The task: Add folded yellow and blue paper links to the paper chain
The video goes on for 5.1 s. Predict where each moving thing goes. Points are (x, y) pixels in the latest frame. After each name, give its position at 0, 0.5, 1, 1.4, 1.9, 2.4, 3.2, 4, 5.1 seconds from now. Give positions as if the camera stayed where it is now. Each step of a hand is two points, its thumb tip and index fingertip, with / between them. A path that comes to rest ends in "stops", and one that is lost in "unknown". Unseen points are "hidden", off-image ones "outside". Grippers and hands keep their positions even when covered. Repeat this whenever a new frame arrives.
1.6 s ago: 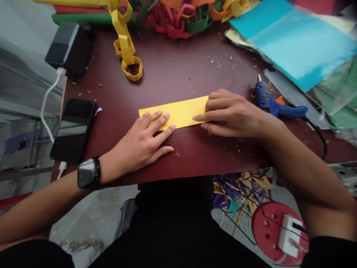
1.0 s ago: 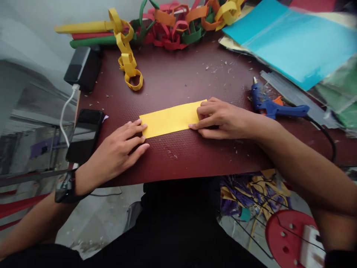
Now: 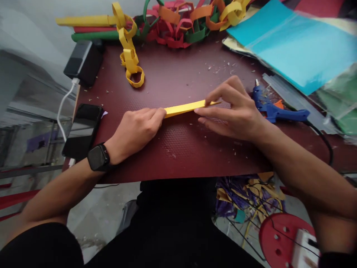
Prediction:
yellow paper strip: (183, 109) (180, 110) (177, 118) (180, 111) (181, 99) (182, 92) (184, 105) (178, 107) (181, 109)
left hand: (158, 118)/(159, 121) (159, 118)/(160, 120) (159, 130)/(163, 129) (154, 112)/(157, 116) (143, 102)/(149, 93) (142, 95)/(149, 93) (153, 111)/(155, 114) (156, 117)/(161, 118) (176, 139)/(178, 123)
right hand: (198, 120)/(194, 117) (197, 128)/(205, 131) (194, 127)/(189, 126) (206, 109)/(202, 112) (213, 93)/(207, 90) (222, 84)/(218, 85) (206, 106)/(198, 106) (201, 115)/(192, 116) (201, 107)/(189, 104)

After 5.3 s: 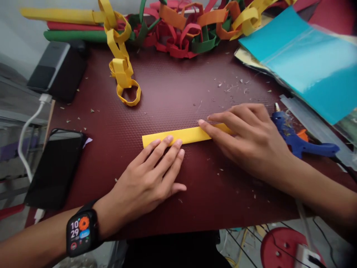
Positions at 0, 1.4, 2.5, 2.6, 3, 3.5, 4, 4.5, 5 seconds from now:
yellow paper strip: (188, 136) (190, 136) (188, 136) (189, 136) (193, 135) (186, 136) (181, 137) (180, 139) (186, 138)
left hand: (188, 185)/(183, 152) (188, 189)/(181, 153) (185, 171)/(183, 146) (184, 170)/(184, 145) (185, 170)/(183, 145) (187, 171)/(182, 146) (187, 175)/(170, 151) (167, 157)/(155, 154) (155, 154)/(143, 159)
right hand: (211, 135)/(194, 129) (201, 157)/(192, 143) (196, 156)/(187, 148) (197, 154)/(190, 149) (215, 147)/(214, 147) (211, 141)/(202, 137) (203, 151)/(191, 142) (206, 152)/(199, 147) (218, 143)/(227, 144)

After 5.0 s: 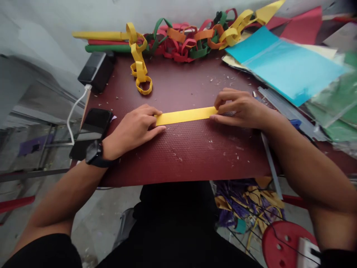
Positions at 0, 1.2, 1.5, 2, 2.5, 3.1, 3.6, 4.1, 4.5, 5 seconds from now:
left hand: (163, 127)/(154, 132) (159, 111)/(167, 106) (159, 110)/(167, 107) (163, 118)/(167, 111) (166, 118)/(169, 111) (165, 118)/(167, 114) (164, 116)/(166, 113) (165, 120)/(167, 122) (167, 128)/(173, 127) (163, 125)/(174, 124)
right hand: (210, 118)/(218, 121) (206, 108)/(200, 109) (208, 106)/(196, 101) (202, 116)/(194, 102) (202, 117)/(196, 103) (201, 116)/(194, 101) (199, 115)/(194, 102) (204, 121)/(205, 124) (206, 123)/(198, 126) (207, 118)/(214, 126)

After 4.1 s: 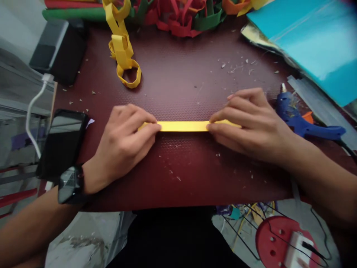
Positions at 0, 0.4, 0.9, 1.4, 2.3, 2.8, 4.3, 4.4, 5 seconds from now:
left hand: (157, 128)/(160, 130) (160, 138)/(168, 135) (155, 132)/(169, 132) (155, 138)/(166, 127) (179, 164)/(170, 130) (179, 164)/(170, 130) (180, 164)/(169, 129) (183, 166)/(169, 131) (187, 171)/(169, 133)
right hand: (210, 127)/(211, 131) (213, 130)/(202, 133) (214, 123)/(222, 134) (214, 120)/(217, 129) (204, 142)/(193, 132) (205, 145)/(195, 135) (201, 147)/(194, 129) (202, 148)/(195, 128) (206, 148)/(195, 130)

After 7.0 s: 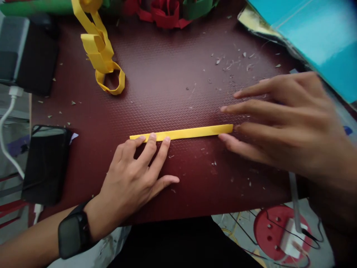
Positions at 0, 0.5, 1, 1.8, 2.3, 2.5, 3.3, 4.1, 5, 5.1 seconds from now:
yellow paper strip: (182, 134) (181, 134) (171, 135) (169, 133) (177, 129) (173, 129) (169, 126) (173, 119) (166, 99) (165, 101)
yellow paper chain: (99, 48) (99, 48) (99, 48) (99, 48) (99, 48) (99, 48) (99, 48) (93, 39) (103, 58) (103, 61)
left hand: (174, 173)/(164, 140) (172, 169)/(162, 139) (160, 161)/(146, 145) (138, 146)/(137, 150) (139, 137)/(139, 139) (139, 134)/(147, 131) (144, 135)/(138, 140) (122, 102)/(123, 91) (117, 128)/(116, 114) (120, 130)/(116, 115)
right hand: (225, 130)/(241, 139) (195, 149)/(202, 141) (189, 155)/(184, 140) (193, 146)/(198, 138) (208, 121)/(222, 119) (189, 116)/(193, 82) (193, 118)/(196, 122) (188, 123)/(192, 126) (193, 113)/(197, 117) (191, 117)/(195, 120)

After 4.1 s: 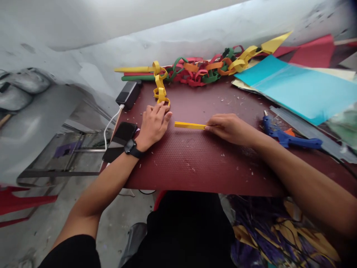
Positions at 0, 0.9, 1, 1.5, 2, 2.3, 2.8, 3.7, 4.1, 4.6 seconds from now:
yellow paper strip: (196, 127) (194, 114) (193, 115) (183, 118) (175, 119) (175, 121) (176, 123) (179, 124) (183, 125) (190, 134)
yellow paper chain: (161, 89) (169, 96) (168, 96) (167, 96) (168, 97) (169, 98) (170, 102) (169, 101) (169, 101) (173, 104)
left hand: (170, 114)/(169, 111) (177, 117)/(171, 116) (178, 118)/(172, 116) (179, 121)/(163, 107) (187, 125)/(172, 123) (186, 122)/(174, 125) (184, 122)/(178, 121) (183, 123)/(174, 118) (182, 123)/(182, 118) (186, 141)/(183, 138)
right hand: (205, 128)/(208, 133) (209, 122)/(211, 125) (208, 123)/(210, 127) (193, 124)/(196, 128) (187, 129)/(191, 132) (185, 130)/(192, 134) (186, 132)/(193, 136) (185, 135)/(185, 131) (189, 145)/(182, 137) (194, 139)/(190, 137)

